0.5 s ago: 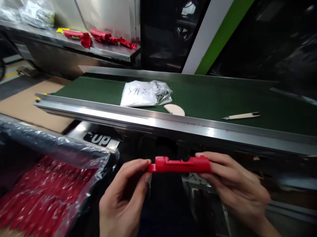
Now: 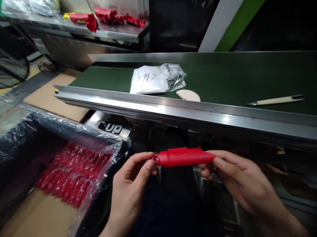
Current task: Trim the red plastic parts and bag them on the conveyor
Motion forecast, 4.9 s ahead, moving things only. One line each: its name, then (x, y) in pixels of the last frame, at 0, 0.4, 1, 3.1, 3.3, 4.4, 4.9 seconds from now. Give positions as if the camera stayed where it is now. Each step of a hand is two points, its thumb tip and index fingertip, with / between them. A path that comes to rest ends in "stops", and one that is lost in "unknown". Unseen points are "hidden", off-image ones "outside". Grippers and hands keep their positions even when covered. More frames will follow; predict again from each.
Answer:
red plastic part: (183, 157) (176, 158) (172, 182) hidden (116, 79) (127, 79) (131, 80)
left hand: (152, 160)/(151, 155) (151, 163)/(147, 159) (178, 184)/(174, 159) unknown
right hand: (215, 161)/(202, 154) (206, 151)/(196, 157) (177, 161)/(176, 172) (156, 86)/(155, 81) (157, 82)/(158, 78) (155, 71)/(154, 75) unknown

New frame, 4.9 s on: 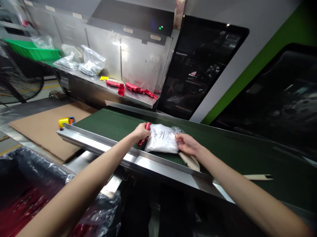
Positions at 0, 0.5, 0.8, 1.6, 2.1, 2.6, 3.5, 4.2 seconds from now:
red plastic part: (144, 134) (145, 135) (139, 131) (144, 138) (159, 138) (182, 173) outside outside
cream-handled trimming knife: (257, 177) (257, 177) hidden hidden (263, 183) stops
small clear plastic bag: hidden hidden hidden hidden hidden (225, 173) outside outside
left hand: (153, 129)/(151, 130) (155, 132)/(152, 132) (150, 128)/(147, 127) (154, 138)/(151, 137) (166, 142)/(164, 137) (196, 178)/(187, 173) outside/(210, 233) (204, 236)/(201, 236)

